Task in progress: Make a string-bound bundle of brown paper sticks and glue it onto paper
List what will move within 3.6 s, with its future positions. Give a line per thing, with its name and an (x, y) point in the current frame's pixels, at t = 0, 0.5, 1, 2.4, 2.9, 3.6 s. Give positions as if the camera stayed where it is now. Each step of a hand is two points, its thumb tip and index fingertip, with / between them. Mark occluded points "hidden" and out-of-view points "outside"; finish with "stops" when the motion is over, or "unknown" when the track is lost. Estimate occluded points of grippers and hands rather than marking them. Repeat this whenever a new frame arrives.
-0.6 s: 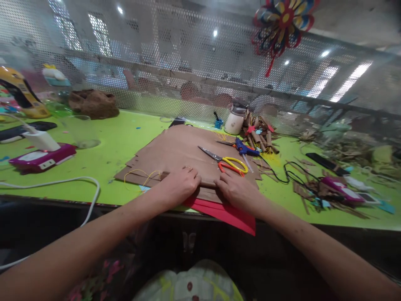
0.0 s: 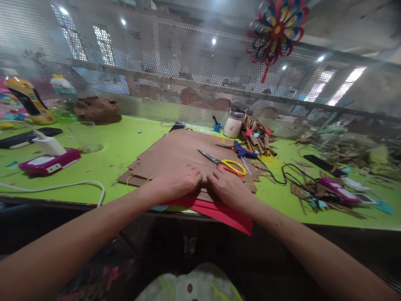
bundle of brown paper sticks with yellow string: (203, 181) (186, 170) (189, 183) (198, 157) (200, 163) (203, 160)
left hand: (197, 182)/(195, 184) (195, 159)/(197, 162) (213, 167)/(218, 177) (207, 158)/(206, 168) (208, 163)/(211, 165) (207, 160)/(212, 167)
right hand: (213, 183)/(213, 184) (208, 174)/(205, 168) (217, 168)/(207, 160) (207, 147)/(203, 154) (209, 151)/(208, 155) (230, 136)/(222, 143)

